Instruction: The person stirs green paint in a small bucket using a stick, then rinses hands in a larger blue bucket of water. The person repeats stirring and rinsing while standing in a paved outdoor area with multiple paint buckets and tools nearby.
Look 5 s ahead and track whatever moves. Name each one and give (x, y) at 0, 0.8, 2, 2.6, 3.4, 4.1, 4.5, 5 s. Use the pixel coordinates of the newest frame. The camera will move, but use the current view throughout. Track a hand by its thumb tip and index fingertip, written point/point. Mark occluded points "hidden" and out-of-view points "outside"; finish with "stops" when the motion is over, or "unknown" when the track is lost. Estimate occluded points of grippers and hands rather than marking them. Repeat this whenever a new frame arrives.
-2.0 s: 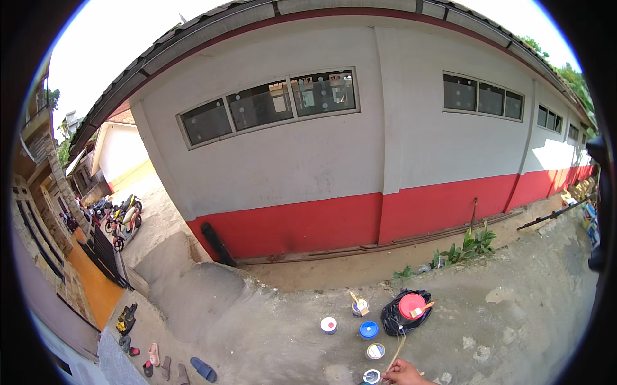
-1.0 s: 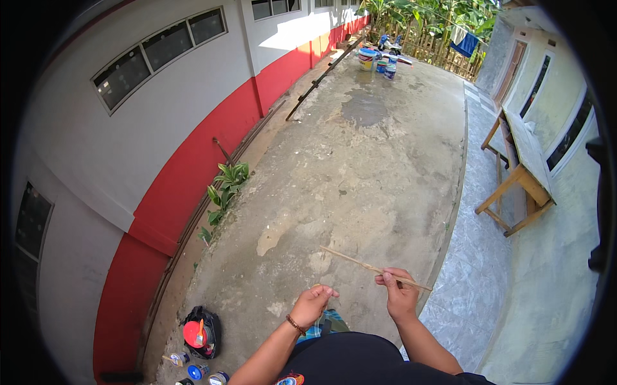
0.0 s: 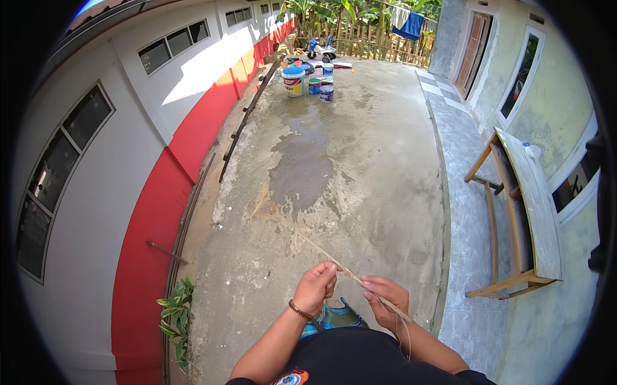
thin wooden stirring stick: (355, 277) (378, 91) (361, 44) (359, 47) (348, 61) (336, 79) (329, 81) (331, 74)
left hand: (332, 265)/(340, 271) (364, 90)/(366, 93) (360, 41)/(361, 41) (340, 46)/(341, 46) (338, 65)/(340, 65) (331, 79)/(331, 80) (326, 80)/(326, 81) (328, 75)/(328, 76)
right hand: (364, 295)/(365, 286) (394, 94)/(385, 89) (359, 47)/(357, 50) (354, 47)/(355, 48) (338, 62)/(339, 63) (324, 79)/(324, 80) (326, 79)/(325, 80) (334, 79)/(335, 79)

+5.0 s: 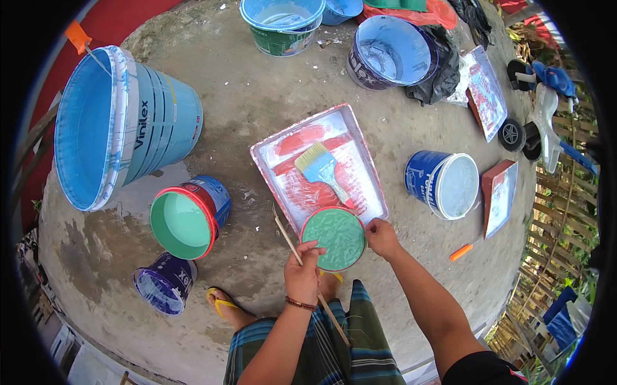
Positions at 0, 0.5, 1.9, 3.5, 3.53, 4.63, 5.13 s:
thin wooden stirring stick: (310, 277) (257, 351) (211, 346) (200, 243) (199, 245) (186, 203) (208, 225)
round red-rimmed lid coated in green paint: (333, 239) (258, 289) (159, 293) stops
left hand: (313, 251)/(315, 245) (239, 328)/(241, 325) (193, 327)/(195, 325) (221, 322)/(227, 312) (221, 322)/(226, 312) (217, 322)/(222, 312) (214, 321)/(219, 311)
right hand: (366, 232)/(367, 232) (306, 281)/(307, 280) (193, 282)/(194, 276) (200, 250)/(207, 244) (198, 247)/(205, 242) (188, 215)/(196, 206) (201, 226)/(207, 216)

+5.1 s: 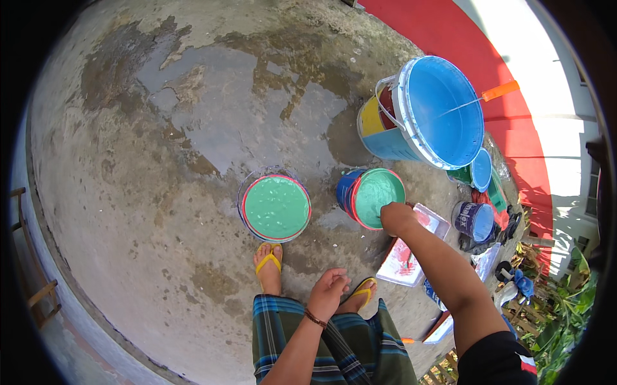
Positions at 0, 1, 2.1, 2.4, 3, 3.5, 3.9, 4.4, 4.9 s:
thin wooden stirring stick: (392, 218) (385, 215) (391, 210) (395, 206) (392, 197) (383, 208) (377, 215) (394, 197) (377, 210)
left hand: (343, 276)/(345, 271) (343, 277)/(346, 272) (320, 267)/(321, 268) (332, 270)/(333, 273) (336, 278)/(335, 280) (292, 365)/(287, 362) (296, 360)/(290, 355) (312, 361)/(305, 359) (315, 361)/(309, 359)
right hand: (391, 214)/(390, 211) (393, 213)/(391, 212) (372, 206)/(372, 205) (386, 198)/(384, 198) (395, 205)/(394, 204) (386, 216)/(390, 211) (383, 219)/(384, 216) (393, 207)/(392, 206) (387, 217)/(386, 216)

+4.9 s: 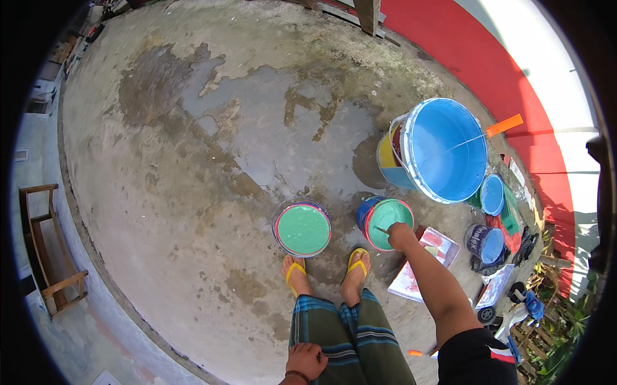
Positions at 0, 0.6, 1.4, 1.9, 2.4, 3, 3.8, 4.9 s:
thin wooden stirring stick: (389, 233) (389, 237) (393, 243) (400, 236) (401, 226) (398, 238) stops

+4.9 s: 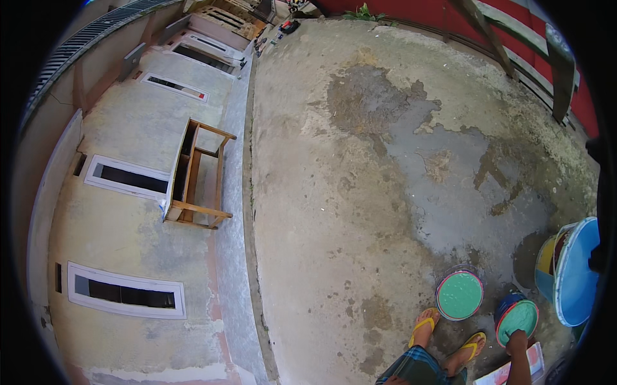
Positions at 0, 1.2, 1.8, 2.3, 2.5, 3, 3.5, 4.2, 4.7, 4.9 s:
thin wooden stirring stick: (513, 337) (517, 337) (507, 336) (512, 334) (513, 333) (522, 329) (508, 336) (517, 324) (507, 342) (522, 336)
right hand: (519, 335)/(518, 336) (514, 340)/(514, 341) (511, 341)/(511, 340) (511, 343)/(511, 342) (508, 343)/(509, 342) (516, 338)/(517, 337) (515, 336)/(515, 336) (518, 334)/(519, 334) (511, 342)/(512, 343) (515, 340)/(515, 340)

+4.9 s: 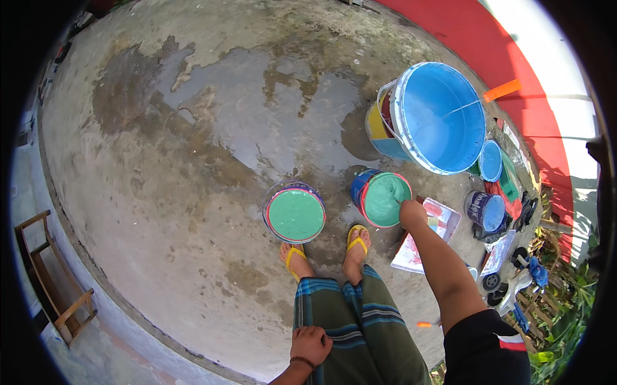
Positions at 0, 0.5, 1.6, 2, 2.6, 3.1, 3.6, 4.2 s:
thin wooden stirring stick: (403, 205) (392, 224) (399, 208) (399, 208) (405, 196) (397, 192) (385, 198) (391, 195)
left hand: (328, 337)/(323, 335) (335, 344)/(335, 331) (404, 223)/(402, 219) (404, 368)/(416, 348) (372, 202)/(369, 189) (362, 201)/(363, 193) (363, 202)/(366, 196) (362, 195)/(363, 193)
right hand: (399, 213)/(398, 212) (391, 227)/(387, 223) (396, 208)/(398, 206) (396, 209)/(398, 209) (397, 198)/(401, 198) (398, 194)/(398, 194) (389, 197)/(391, 197) (394, 195)/(394, 198)

